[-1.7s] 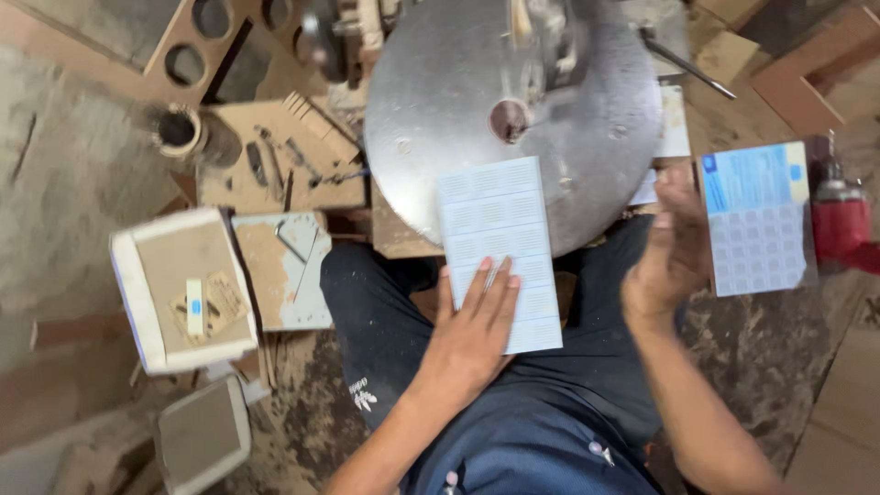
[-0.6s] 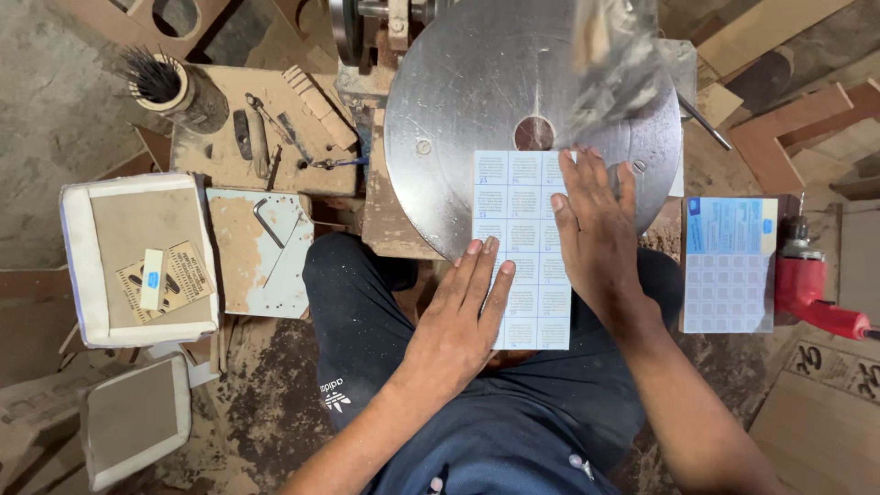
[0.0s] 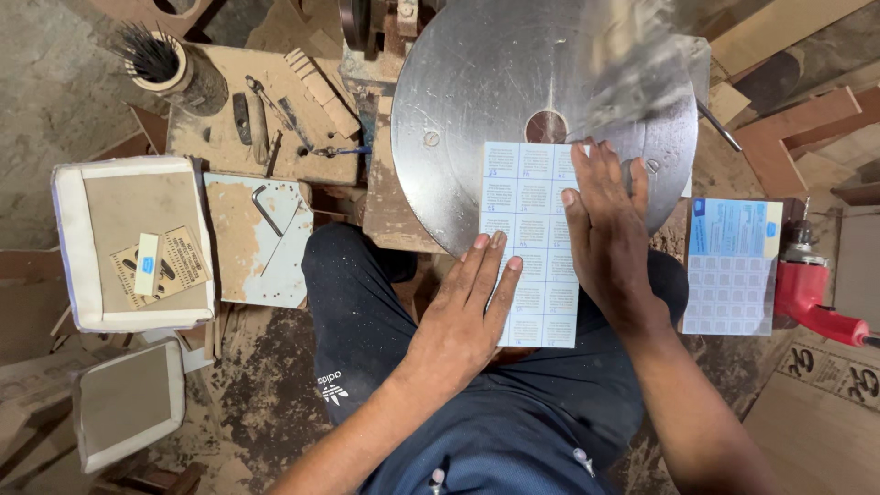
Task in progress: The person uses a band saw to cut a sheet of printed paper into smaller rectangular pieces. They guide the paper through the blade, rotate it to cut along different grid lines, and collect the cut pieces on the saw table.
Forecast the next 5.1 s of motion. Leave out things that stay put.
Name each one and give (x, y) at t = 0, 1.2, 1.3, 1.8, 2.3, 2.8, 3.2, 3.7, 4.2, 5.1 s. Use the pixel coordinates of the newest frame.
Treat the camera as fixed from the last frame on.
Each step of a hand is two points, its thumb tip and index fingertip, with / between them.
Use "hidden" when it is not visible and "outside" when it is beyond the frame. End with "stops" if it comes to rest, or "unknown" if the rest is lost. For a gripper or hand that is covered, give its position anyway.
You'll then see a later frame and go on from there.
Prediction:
blue-and-white grid-printed paper block: (532, 245) (534, 235) (534, 233) (537, 231) (536, 226) (538, 224) (533, 217) (535, 212) (537, 206) (537, 196)
left hand: (498, 308)/(512, 257) (493, 300)/(508, 247) (492, 302)/(508, 247) (492, 300)/(508, 245) (532, 350)/(510, 242) (534, 342)/(512, 237) (534, 336)/(510, 231) (531, 332)/(508, 229) (531, 327)/(510, 221) (534, 316)/(510, 210)
right hand: (572, 192)/(580, 148) (575, 186)/(581, 143) (574, 184)/(581, 140) (577, 179)/(584, 139) (575, 174)/(581, 132) (576, 172)/(578, 165) (571, 162)/(573, 119) (575, 161)/(577, 128) (578, 155)/(586, 112) (577, 147)/(584, 100)

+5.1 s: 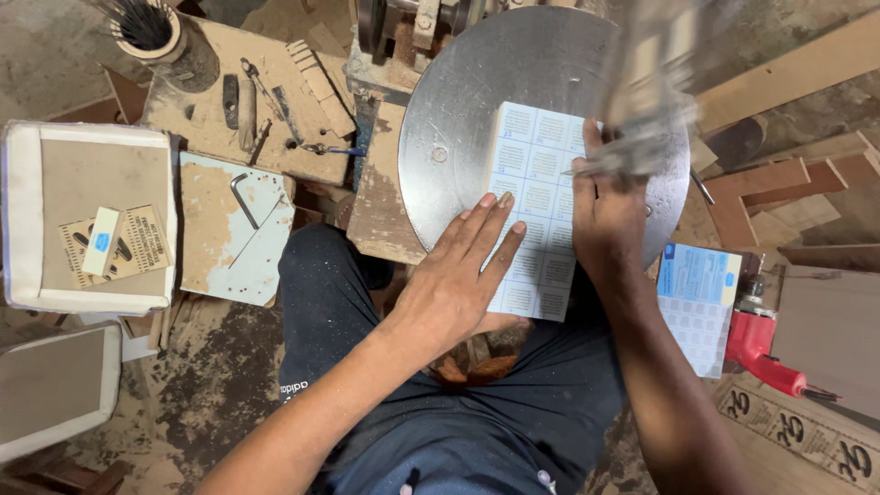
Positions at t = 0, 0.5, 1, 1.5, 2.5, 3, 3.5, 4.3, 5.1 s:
blue-and-white grid-printed paper block: (539, 212) (540, 207) (540, 202) (541, 194) (538, 177) (533, 175) (522, 172) (535, 161) (542, 159)
left hand: (525, 329)/(515, 222) (524, 324)/(518, 217) (526, 319)/(518, 208) (526, 314)/(519, 202) (525, 297)/(516, 185) (525, 296)/(523, 184) (522, 291)/(518, 188) (521, 283)/(522, 173) (527, 277)/(529, 168)
right hand: (578, 169)/(590, 127) (583, 164)/(593, 129) (579, 156)/(592, 114) (584, 160)/(590, 135) (631, 131)/(635, 105) (573, 142)/(587, 107) (552, 133)/(587, 98) (565, 175)/(580, 134) (573, 180)/(596, 142)

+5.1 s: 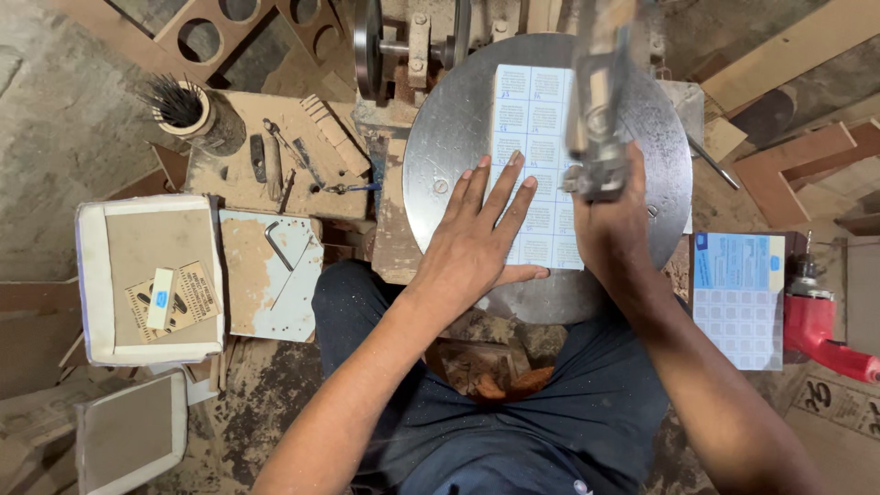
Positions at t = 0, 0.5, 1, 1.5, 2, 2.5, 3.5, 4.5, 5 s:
blue-and-white grid-printed paper block: (545, 168) (546, 160) (540, 160) (533, 155) (526, 146) (532, 145) (530, 134) stops
left hand: (545, 283)/(529, 179) (547, 275)/(530, 172) (541, 275)/(527, 168) (538, 270)/(520, 167) (535, 261)/(509, 159) (530, 259)/(508, 152) (529, 252)/(513, 140) (534, 248)/(515, 136) (537, 244)/(514, 132)
right hand: (580, 182)/(599, 142) (576, 165)/(602, 123) (575, 166)/(585, 122) (565, 160)/(572, 125) (563, 167)/(566, 125) (565, 155)/(574, 137) (571, 135)/(590, 104) (615, 127)/(600, 116) (613, 120)/(594, 103)

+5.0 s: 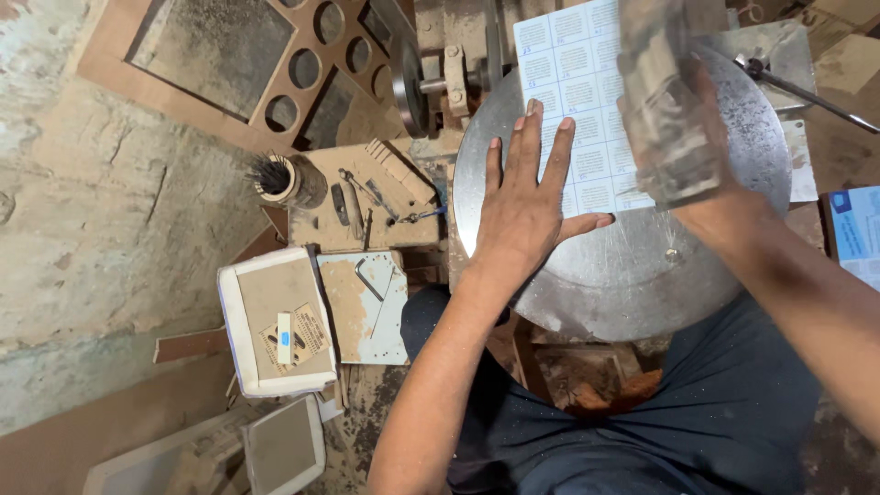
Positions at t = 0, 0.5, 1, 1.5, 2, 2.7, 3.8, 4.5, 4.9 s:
blue-and-white grid-printed paper block: (584, 113) (588, 111) (588, 108) (565, 168) (597, 284) (634, 276) (629, 271) (624, 269) (622, 267)
narrow printed paper strip: hidden hidden hidden (772, 128) (789, 240) (760, 246) hidden hidden hidden
left hand: (613, 229)/(567, 120) (610, 227)/(567, 120) (610, 225)/(571, 115) (596, 289)/(559, 180) (591, 266)/(559, 203) (617, 252)/(593, 197) (619, 248)/(593, 191) (617, 245)/(590, 187) (616, 240)/(593, 180)
right hand: (683, 82)/(659, 69) (662, 88)/(648, 72) (677, 76)/(647, 61) (785, 136)/(820, 81) (771, 258)/(794, 232) (645, 227)/(647, 181) (644, 218)/(646, 175) stops

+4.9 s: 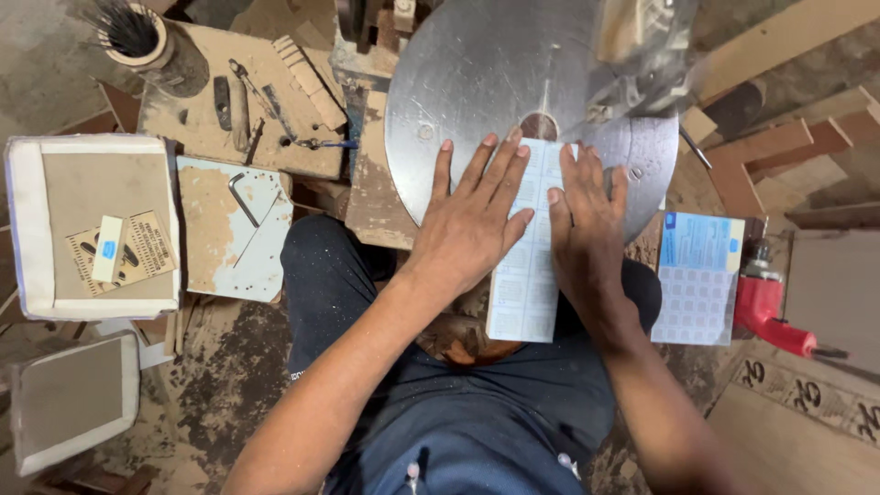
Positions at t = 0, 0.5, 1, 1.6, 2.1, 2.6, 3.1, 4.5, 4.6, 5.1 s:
blue-and-white grid-printed paper block: (529, 241) (532, 237) (529, 235) (529, 233) (527, 225) (525, 217) (531, 215) (537, 191) (535, 192) (535, 182)
left hand: (532, 213)/(523, 147) (530, 210)/(518, 145) (528, 207)/(517, 144) (529, 204)/(517, 139) (527, 196)/(516, 130) (524, 189)/(511, 124) (530, 184)/(519, 118) (516, 320)/(507, 188) (518, 312)/(512, 181) (522, 301)/(506, 173)
right hand: (559, 192)/(570, 150) (561, 186)/(566, 145) (558, 186)/(566, 146) (559, 181)/(566, 140) (558, 174)/(564, 141) (553, 166)/(558, 126) (562, 167)/(567, 128) (561, 149)/(572, 101) (559, 144)/(572, 97) (563, 133)/(594, 84)

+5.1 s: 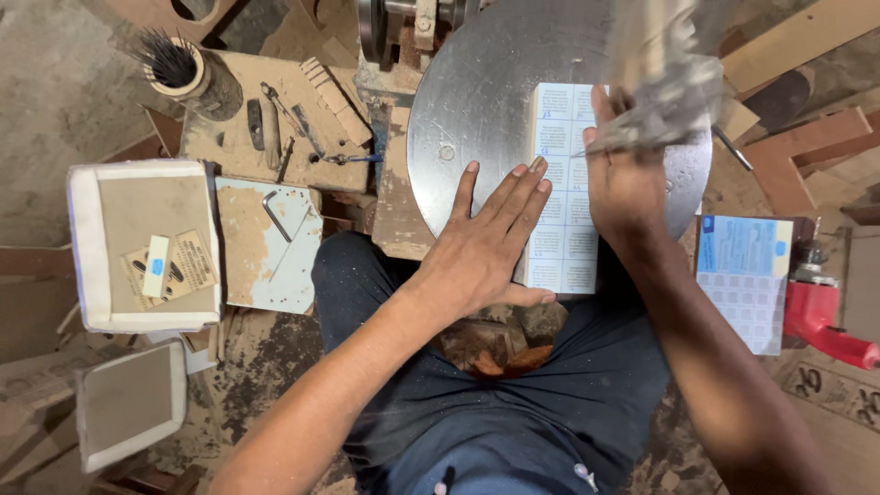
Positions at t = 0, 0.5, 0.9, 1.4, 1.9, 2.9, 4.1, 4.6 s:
blue-and-white grid-printed paper block: (565, 188) (564, 195) (569, 185) (568, 179) (569, 171) (567, 161) (572, 144) (571, 143)
left hand: (551, 306)/(537, 180) (547, 310)/(542, 183) (545, 302)/(541, 175) (545, 295)/(542, 167) (546, 292)/(542, 163) (548, 282)/(543, 152) (550, 271)/(547, 133) (549, 267)/(551, 131)
right hand: (594, 139)/(627, 90) (591, 158)/(605, 111) (593, 163)/(604, 122) (591, 153)/(603, 104) (592, 145)/(613, 100) (590, 146)/(599, 114) (594, 163)/(606, 119) (594, 156)/(611, 114)

